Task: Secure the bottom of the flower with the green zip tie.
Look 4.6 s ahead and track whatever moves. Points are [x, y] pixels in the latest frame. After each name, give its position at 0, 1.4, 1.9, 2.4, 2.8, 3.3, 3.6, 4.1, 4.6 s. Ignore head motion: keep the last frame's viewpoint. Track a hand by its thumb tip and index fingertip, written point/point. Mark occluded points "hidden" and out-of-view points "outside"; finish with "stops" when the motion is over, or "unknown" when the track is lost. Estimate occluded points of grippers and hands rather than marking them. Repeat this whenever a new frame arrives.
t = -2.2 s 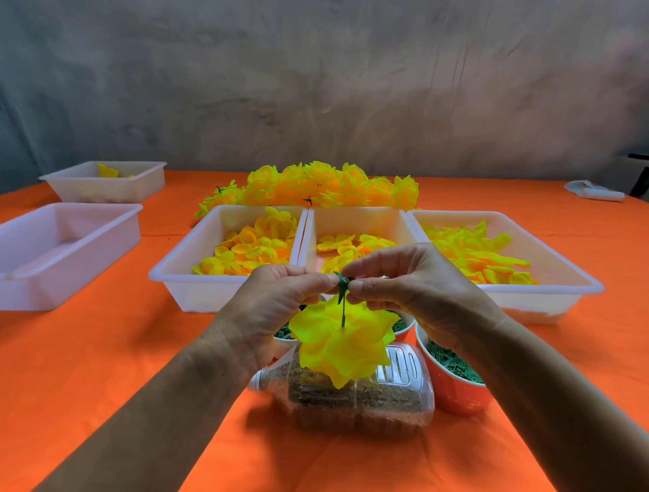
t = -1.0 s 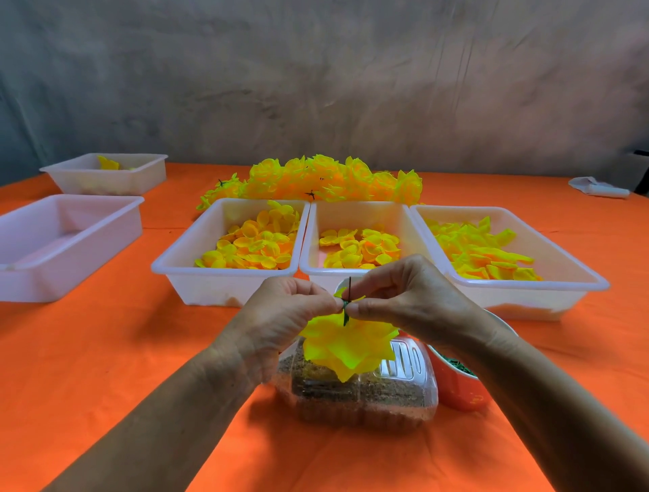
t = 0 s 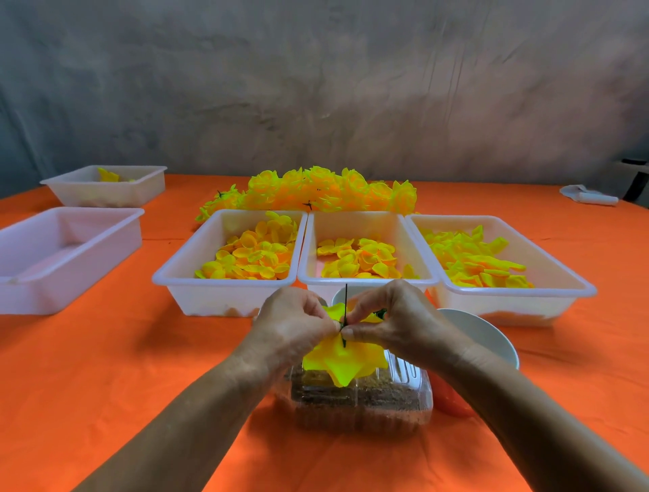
left hand: [336, 326]/[331, 330] [352, 318]/[351, 314] [353, 316]/[349, 316] [353, 314]/[348, 315] [352, 316]/[347, 316] [354, 314]/[348, 316] [358, 315]/[348, 316] [356, 316]/[350, 315] [349, 308]/[345, 303]
right hand: [335, 336]/[338, 328] [331, 328]/[334, 328] [332, 336]/[333, 327] [336, 321]/[346, 336] [331, 325]/[340, 334] [329, 329]/[330, 325] [330, 337]/[329, 323] [334, 333]/[338, 335] [335, 329]/[334, 320]

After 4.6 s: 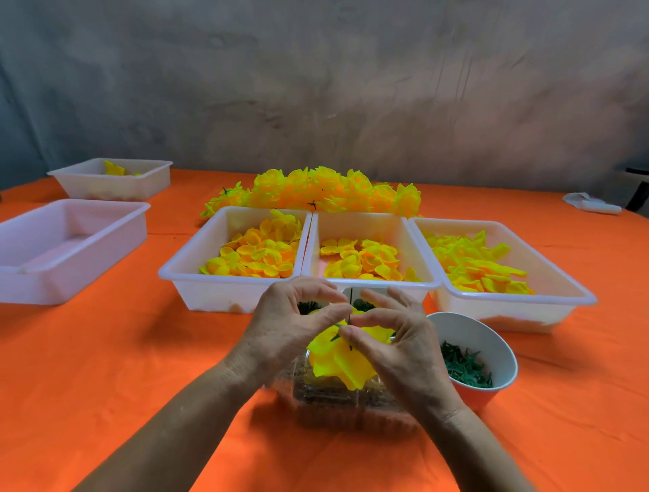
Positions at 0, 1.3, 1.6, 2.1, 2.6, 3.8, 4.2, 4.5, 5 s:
yellow fabric rose: [349, 352] [340, 295] [353, 258] [410, 223] [399, 235] [359, 235] [347, 238] [345, 228] [329, 226]
green plastic star-shaped tie: [346, 335] [346, 280] [365, 246] hidden hidden hidden hidden hidden hidden
left hand: [354, 309]/[350, 304] [309, 247]/[324, 252] [299, 208]/[324, 222] [376, 208]/[368, 215] [374, 212]/[366, 203] [336, 191]/[325, 215] [326, 231]/[324, 220] [325, 214]/[320, 224] [301, 225]/[305, 207]
right hand: [339, 329]/[339, 321] [342, 267]/[342, 271] [363, 234]/[363, 241] [404, 233]/[397, 225] [402, 235]/[390, 228] [356, 251]/[356, 242] [348, 256]/[345, 234] [343, 243]/[344, 228] [329, 243]/[328, 235]

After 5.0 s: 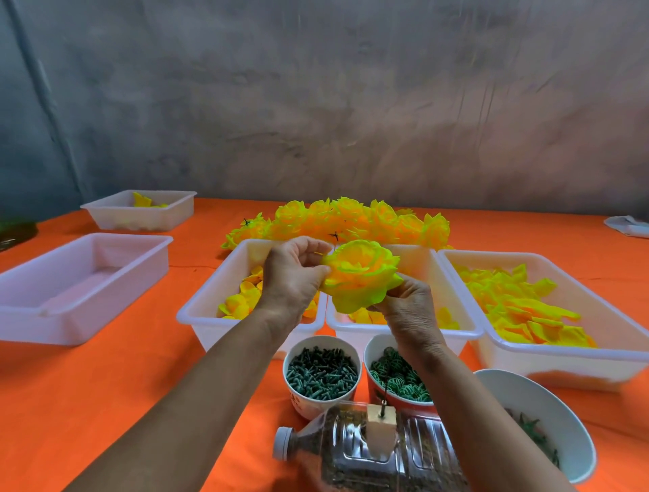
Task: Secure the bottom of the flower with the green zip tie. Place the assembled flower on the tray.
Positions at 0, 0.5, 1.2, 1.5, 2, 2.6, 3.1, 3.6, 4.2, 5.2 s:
yellow fabric rose: [359, 274] [387, 263] [375, 267] [374, 266] [348, 238] [301, 189] [264, 187] [263, 216] stops
green plastic star-shaped tie: hidden hidden hidden hidden hidden [301, 200] [265, 196] [264, 219] stops
yellow four-lobed petal piece: hidden hidden hidden hidden hidden hidden hidden hidden [297, 296] [285, 258]
left hand: [327, 269]/[330, 249] [355, 252]/[347, 279] [341, 265]/[342, 260] [342, 262]/[340, 264] [308, 237]/[313, 246] [277, 232]/[287, 236] [269, 240]/[278, 244] [255, 242]/[264, 244] [241, 247]/[249, 247] [280, 262]/[275, 259]
right hand: [357, 289]/[357, 281] [374, 281]/[382, 270] [366, 289]/[371, 274] [361, 288]/[371, 272] [344, 257]/[347, 251] [298, 210]/[301, 206] [261, 209]/[264, 205] [291, 235]/[287, 237] [298, 290]/[294, 285] [288, 260]/[292, 260]

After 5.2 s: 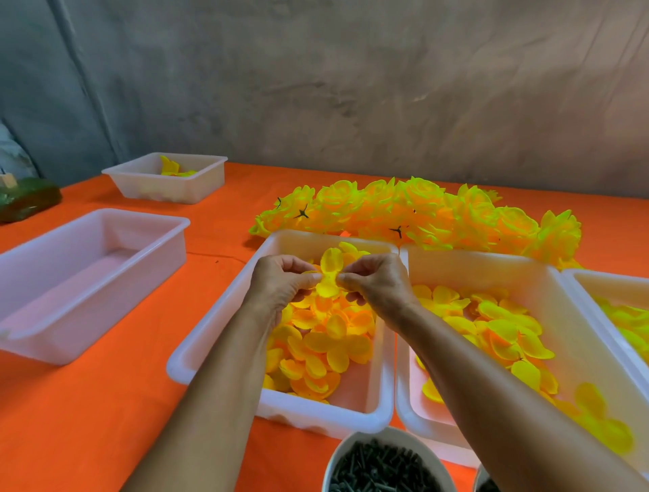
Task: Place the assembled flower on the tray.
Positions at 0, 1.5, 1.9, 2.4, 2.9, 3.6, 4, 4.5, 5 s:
yellow four-lobed petal piece: [330, 273] [346, 259] [338, 259] [340, 266] [339, 274] [346, 273] [345, 273] [326, 286] [344, 276]
left hand: [322, 276]/[316, 272] [339, 261]/[336, 258] [331, 262]/[326, 251] [339, 258]/[336, 252] [344, 270]/[334, 277] [351, 252]/[343, 274] [326, 265]/[330, 265] [319, 272]/[321, 273] [332, 274]/[348, 265]
right hand: [333, 276]/[340, 278] [351, 254]/[347, 268] [348, 267]/[338, 270] [349, 266]/[361, 263] [348, 257]/[349, 259] [348, 269]/[345, 268] [348, 265]/[355, 271] [329, 274]/[328, 276] [334, 267]/[343, 274]

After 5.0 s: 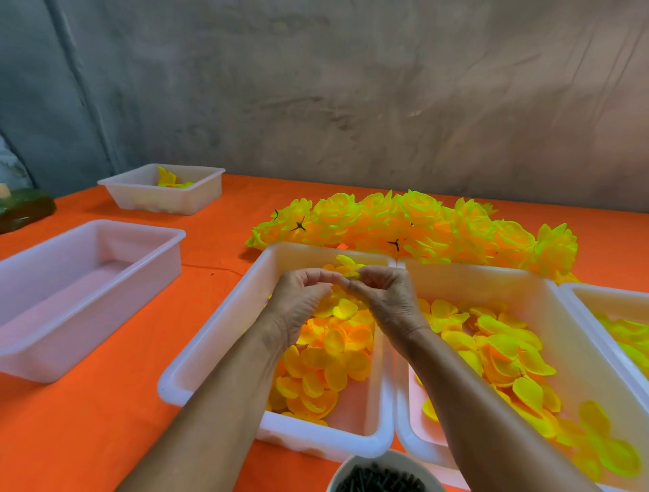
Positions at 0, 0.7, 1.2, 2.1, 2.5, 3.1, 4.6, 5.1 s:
yellow four-lobed petal piece: [342, 290] [341, 300] [343, 297] [330, 302] [333, 285] [342, 274] [356, 284] [317, 257]
left hand: [330, 288]/[346, 279] [339, 286]/[337, 293] [344, 272]/[344, 272] [346, 288]/[345, 288] [327, 273]/[327, 272] [320, 266]/[323, 267] [343, 295]/[339, 293] [311, 261]/[308, 256]
right hand: [332, 281]/[341, 288] [335, 284]/[339, 285] [342, 276]/[367, 291] [330, 288]/[352, 295] [344, 276]/[370, 284] [376, 272]/[382, 279] [389, 276]/[384, 265] [360, 285]/[349, 281]

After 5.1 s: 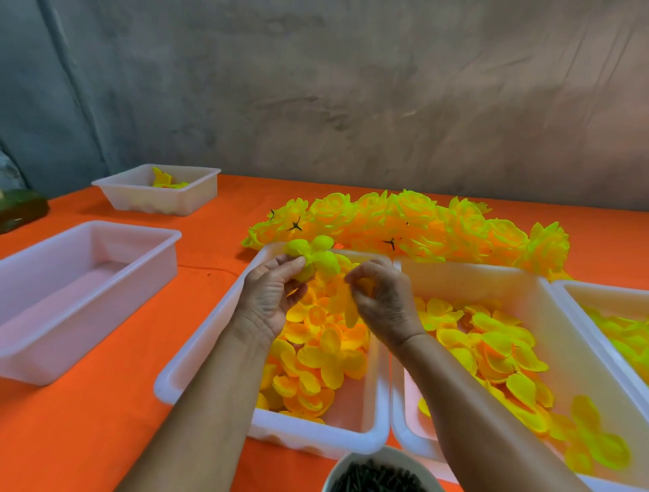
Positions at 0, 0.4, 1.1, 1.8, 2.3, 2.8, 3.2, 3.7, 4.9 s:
yellow four-lobed petal piece: [313, 257] [328, 257] [334, 283] [337, 272] [339, 277] [339, 281] [342, 291] [336, 356] hidden
yellow-orange four-lobed petal piece: [348, 299] [337, 337] [337, 337] [337, 337] [337, 337] [337, 337] [337, 337] hidden hidden
left hand: [306, 260]/[304, 255] [326, 265]/[323, 261] [327, 266]/[322, 271] [328, 263]/[323, 265] [337, 273]/[334, 268] [330, 271]/[321, 280] [328, 284]/[327, 278] [338, 334]/[336, 334] [441, 295]/[429, 293]
right hand: [356, 284]/[345, 281] [344, 268]/[332, 275] [350, 263]/[352, 287] [347, 273]/[349, 287] [349, 269]/[347, 276] [349, 271]/[354, 280] [364, 251]/[359, 254] [490, 327]/[483, 326] [492, 339]/[497, 336]

